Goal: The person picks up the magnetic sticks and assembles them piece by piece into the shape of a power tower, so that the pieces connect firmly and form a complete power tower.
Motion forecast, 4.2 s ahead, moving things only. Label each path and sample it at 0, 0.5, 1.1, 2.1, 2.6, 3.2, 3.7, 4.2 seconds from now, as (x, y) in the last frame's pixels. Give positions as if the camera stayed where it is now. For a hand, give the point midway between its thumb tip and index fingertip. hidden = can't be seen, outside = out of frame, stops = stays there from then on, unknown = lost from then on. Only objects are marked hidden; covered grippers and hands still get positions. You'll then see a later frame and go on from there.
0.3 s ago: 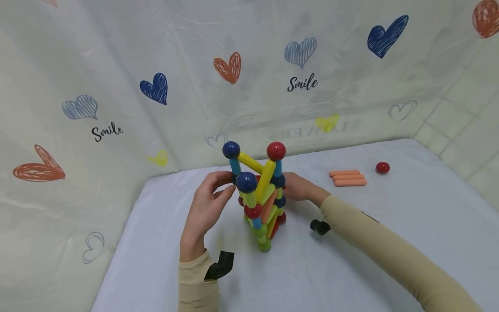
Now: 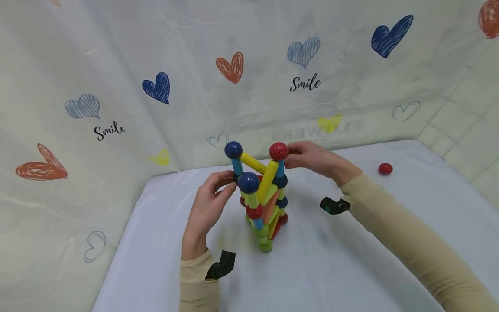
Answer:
red magnetic stick: hidden (265, 142) (265, 150) (251, 160) stops
light green magnetic stick: hidden hidden hidden hidden hidden hidden (299, 176) (280, 175)
right hand: (285, 157) (273, 140) (274, 149) (275, 190) unknown

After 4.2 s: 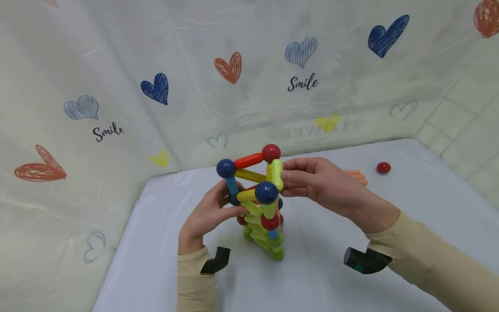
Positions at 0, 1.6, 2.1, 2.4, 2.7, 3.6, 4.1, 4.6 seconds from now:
magnetic stick and ball tower: (261, 205) (261, 206) (263, 206) (263, 205) (265, 204) (290, 200) (289, 200) (278, 201)
light green magnetic stick: (278, 174) (273, 156) stops
light green magnetic stick: hidden hidden hidden hidden hidden (322, 206) (328, 221) (319, 182)
left hand: (251, 200) (251, 200) (252, 203) (254, 203) (258, 203) (268, 176) (279, 172) (263, 187)
right hand: (287, 175) (277, 183) unknown

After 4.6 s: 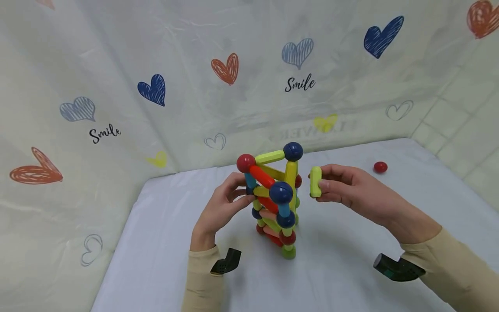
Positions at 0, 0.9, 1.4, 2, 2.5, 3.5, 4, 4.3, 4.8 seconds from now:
light green magnetic stick: (316, 182) (289, 172) (288, 171) (284, 169) stops
orange magnetic stick: hidden hidden hidden hidden hidden (346, 183) (334, 179) (317, 137) (279, 129)
left hand: (261, 188) (260, 189) (261, 189) (261, 189) (261, 189) (256, 177) stops
right hand: (322, 184) (303, 173) (301, 171) (302, 157) (311, 152) (362, 186) (345, 183) (328, 145) (291, 136)

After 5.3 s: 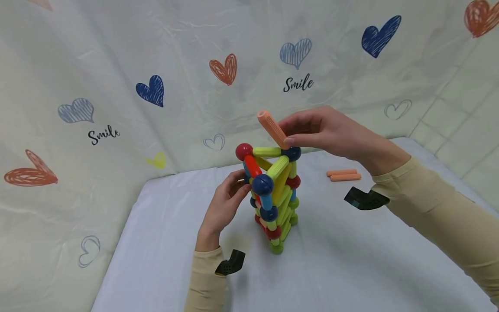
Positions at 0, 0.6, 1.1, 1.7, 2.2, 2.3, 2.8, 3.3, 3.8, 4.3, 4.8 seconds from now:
magnetic stick and ball tower: (273, 198) (274, 198) (274, 200) (274, 200) (273, 201) (273, 201) (274, 201) (273, 201) (272, 197) (278, 187) (281, 196)
orange magnetic stick: (345, 178) (345, 178) (344, 177) (333, 179) (296, 164) (287, 162) (265, 153) (265, 152) (288, 126) stops
orange magnetic stick: (342, 172) (342, 172) (342, 172) (342, 172) (342, 172) (342, 172) (342, 172) (342, 172) (342, 172) (342, 172) (342, 184)
left hand: (256, 178) (257, 180) (263, 189) (264, 190) (263, 190) (263, 190) (264, 190) (264, 191) (265, 190) (275, 186) (270, 202)
right hand: (288, 137) (333, 145) (360, 182) (340, 184) (304, 170) (294, 168) (274, 161) (279, 160) (331, 137) (347, 166) (349, 183)

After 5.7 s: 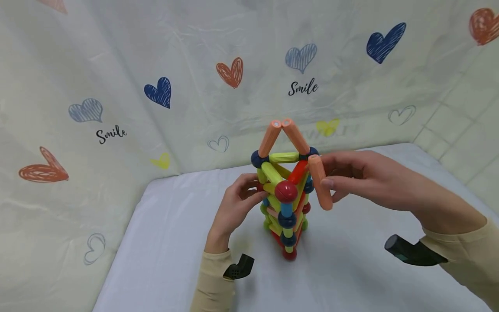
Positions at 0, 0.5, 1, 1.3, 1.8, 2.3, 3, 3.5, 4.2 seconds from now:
orange magnetic stick: (320, 182) (296, 158) (288, 155) (284, 155) (305, 143) stops
red magnetic ball: (385, 170) (385, 170) (385, 170) (385, 170) (385, 170) (385, 170) (381, 172) (351, 144) hidden
left hand: (271, 186) (272, 186) (272, 186) (273, 186) (272, 186) (275, 192) (286, 191) (286, 191) unknown
right hand: (323, 178) (299, 156) (292, 153) (290, 159) (313, 153) (393, 138) (381, 169) (359, 140) unknown

